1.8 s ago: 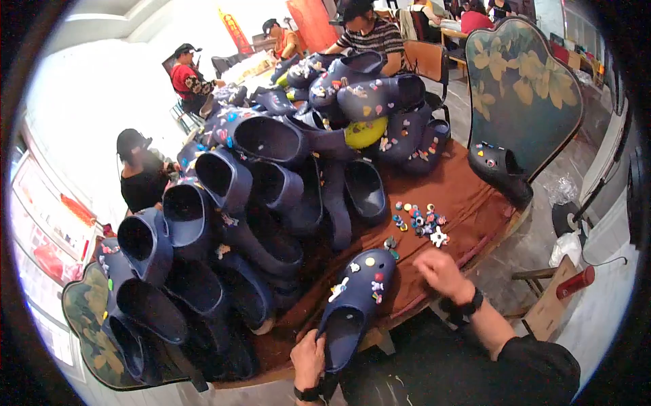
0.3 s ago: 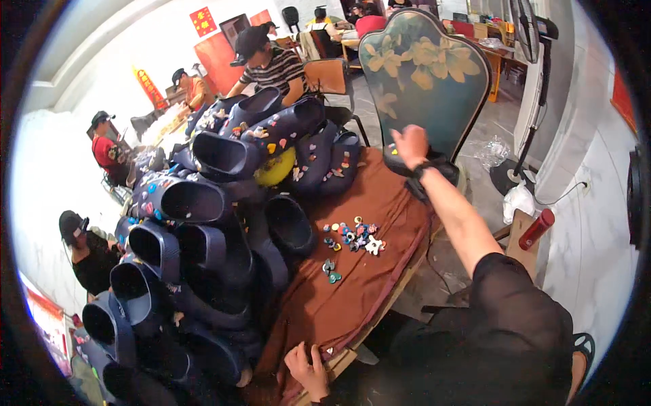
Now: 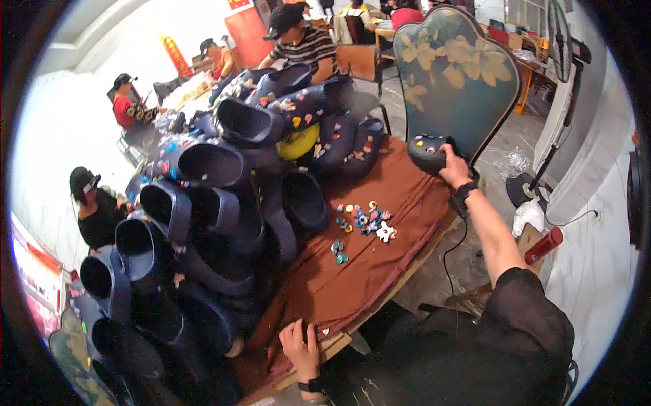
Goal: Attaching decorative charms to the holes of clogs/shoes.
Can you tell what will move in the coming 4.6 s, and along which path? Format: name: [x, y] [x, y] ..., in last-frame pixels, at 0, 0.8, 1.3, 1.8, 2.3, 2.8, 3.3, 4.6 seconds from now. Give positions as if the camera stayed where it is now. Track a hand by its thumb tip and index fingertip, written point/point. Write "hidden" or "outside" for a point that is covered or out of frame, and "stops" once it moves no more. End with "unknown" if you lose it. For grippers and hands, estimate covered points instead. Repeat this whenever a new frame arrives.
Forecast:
black clog: [437, 159] [333, 298] [321, 301] [322, 303] [325, 301] [324, 299] [320, 302] [322, 305]
round red and white charm: hidden [323, 302] [308, 294] [320, 291] [317, 292] [316, 293] [305, 298] [304, 301]
multicolored ice cream charm: hidden [363, 291] [343, 300] [355, 298] [352, 298] [350, 299] [337, 305] [336, 308]
yellow charm: [419, 144] [322, 274] [317, 272] hidden hidden hidden hidden hidden
blue charm with black stud: hidden [352, 271] [353, 277] [354, 281] [352, 283] [352, 282] [339, 289] [339, 290]
left hand: [310, 329]/[300, 323] [339, 344]/[303, 313] [333, 341]/[301, 318] [345, 333]/[329, 321] [344, 334]/[329, 321] [343, 336]/[329, 323] [332, 341]/[319, 327] [334, 344]/[320, 330]
right hand: [441, 171]/[439, 150] [358, 348]/[338, 335] [320, 284]/[315, 269] [340, 250]/[341, 250] [333, 270]/[333, 261] [336, 253]/[338, 253] [320, 268]/[319, 265] [314, 257]/[328, 257]

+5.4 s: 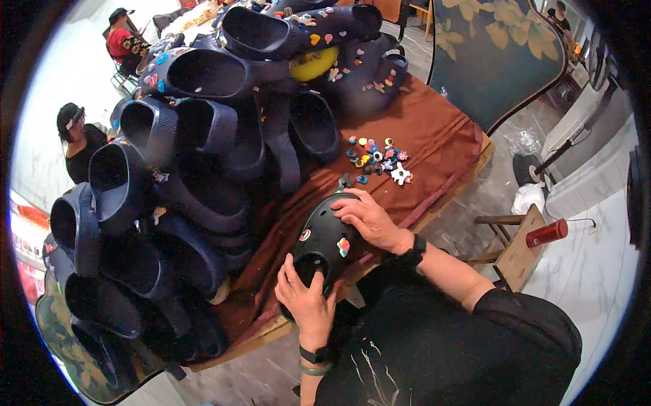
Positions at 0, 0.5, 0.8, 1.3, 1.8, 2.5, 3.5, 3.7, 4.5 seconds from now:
multicolored ice cream charm: [344, 246] [343, 244] [344, 245] [343, 243] [344, 244] [344, 248] [343, 246] [341, 248] [325, 247]
blue charm with black stud: [344, 225] [345, 221] [345, 219] [344, 215] [344, 223] hidden [370, 219] [375, 223] hidden
left hand: [335, 284]/[320, 271] [334, 282]/[318, 268] [335, 283]/[320, 269] [333, 282]/[318, 268] [336, 282]/[318, 269] [334, 284]/[318, 270] [334, 283]/[318, 269] [334, 284]/[317, 271] [325, 283]/[307, 271]
right hand: [344, 221]/[336, 216] [347, 227]/[340, 216] [349, 226]/[345, 217] [345, 210]/[346, 212] [347, 226]/[346, 218] [330, 218]/[342, 220] [375, 213]/[361, 212] [375, 225]/[363, 219] [447, 222]/[442, 225]

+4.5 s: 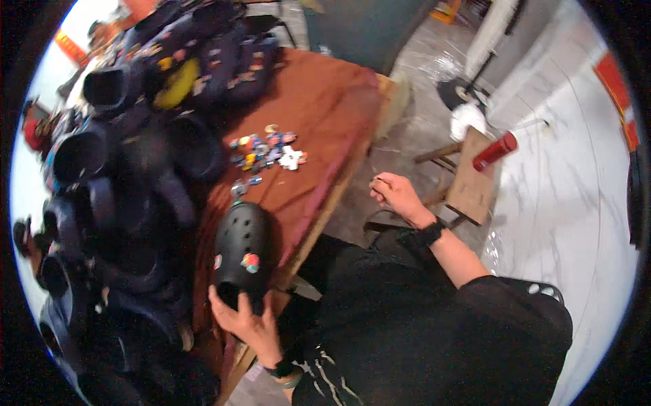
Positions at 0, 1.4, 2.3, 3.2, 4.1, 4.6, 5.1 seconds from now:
left hand: [267, 296]/[244, 292] [271, 294]/[249, 291] [276, 293]/[255, 287] [272, 294]/[253, 288] [279, 291]/[260, 283] stops
right hand: [370, 185]/[367, 189] [355, 190]/[355, 185] [247, 240]/[245, 237] [221, 267]/[224, 258] [223, 267]/[229, 257] stops

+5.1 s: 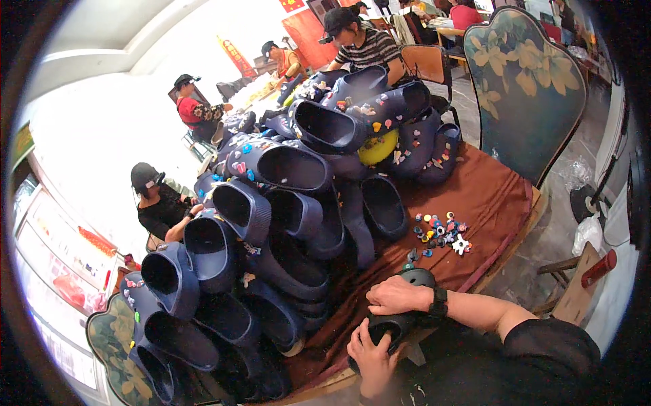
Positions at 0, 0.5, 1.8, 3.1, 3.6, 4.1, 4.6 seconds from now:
round red and white charm: hidden hidden [381, 298] [379, 303] [376, 296] [396, 290] [418, 283]
right hand: [368, 311]/[379, 303] [371, 306]/[376, 300] [381, 309]/[380, 303] [383, 308]/[377, 304] [371, 292]/[374, 294] [436, 253]/[433, 251] [422, 289]/[420, 282]

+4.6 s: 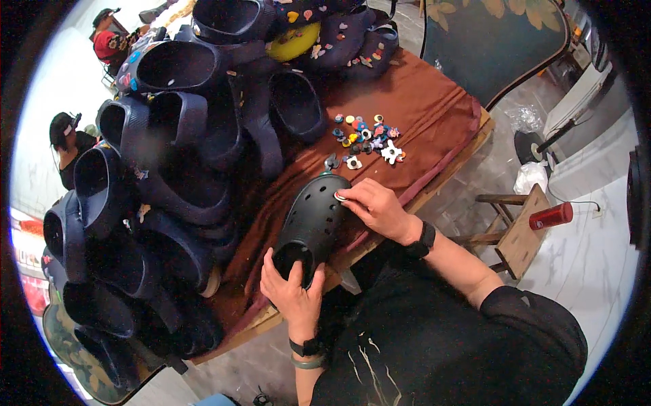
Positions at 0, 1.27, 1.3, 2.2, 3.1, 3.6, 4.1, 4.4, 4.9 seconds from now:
black clog: [311, 223] [314, 222] [314, 222] [313, 222] [314, 221] [315, 221] [315, 219] [316, 220] [325, 226]
round red and white charm: [340, 196] [332, 207] [332, 206] [334, 205] [336, 205] [337, 204] [334, 204] [336, 203] [349, 211]
multicolored ice cream charm: [353, 161] [353, 161] [353, 161] [349, 184] [363, 161] stops
small white and purple charm: hidden hidden hidden hidden [378, 142] [331, 228] [326, 231] [334, 231] [345, 239]
right hand: [346, 204]/[343, 195] [348, 226]/[332, 211] [349, 226]/[332, 211] [356, 190]/[356, 181] [376, 148]/[375, 141] [335, 238]/[332, 225] [348, 252]/[329, 225] [352, 233]/[335, 224] [398, 162]/[400, 151]

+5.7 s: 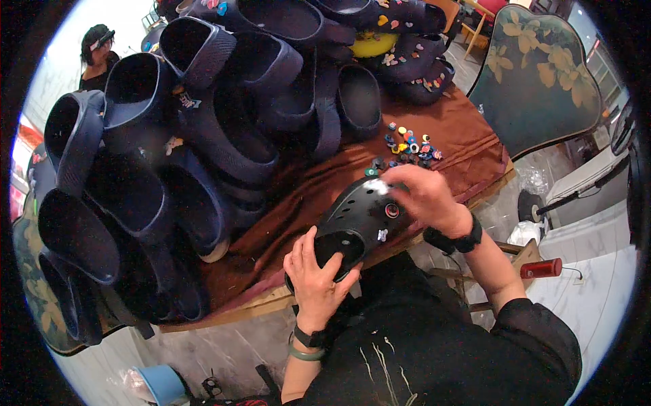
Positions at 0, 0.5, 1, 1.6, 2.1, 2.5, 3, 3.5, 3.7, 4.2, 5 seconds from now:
large white and blue character charm: [377, 187] [340, 209] [340, 208] [334, 209] [330, 211] [327, 212] [331, 209] [342, 213] [340, 216] [326, 188] [315, 182]
right hand: [391, 191]/[389, 180] [368, 213]/[358, 211] [365, 215]/[355, 210] [336, 236]/[335, 226] [330, 234]/[333, 225] [336, 215]/[338, 210] [344, 207]/[342, 200] [358, 217]/[353, 212] [358, 222]/[356, 217] [406, 177]/[404, 172] [334, 185]/[328, 181]

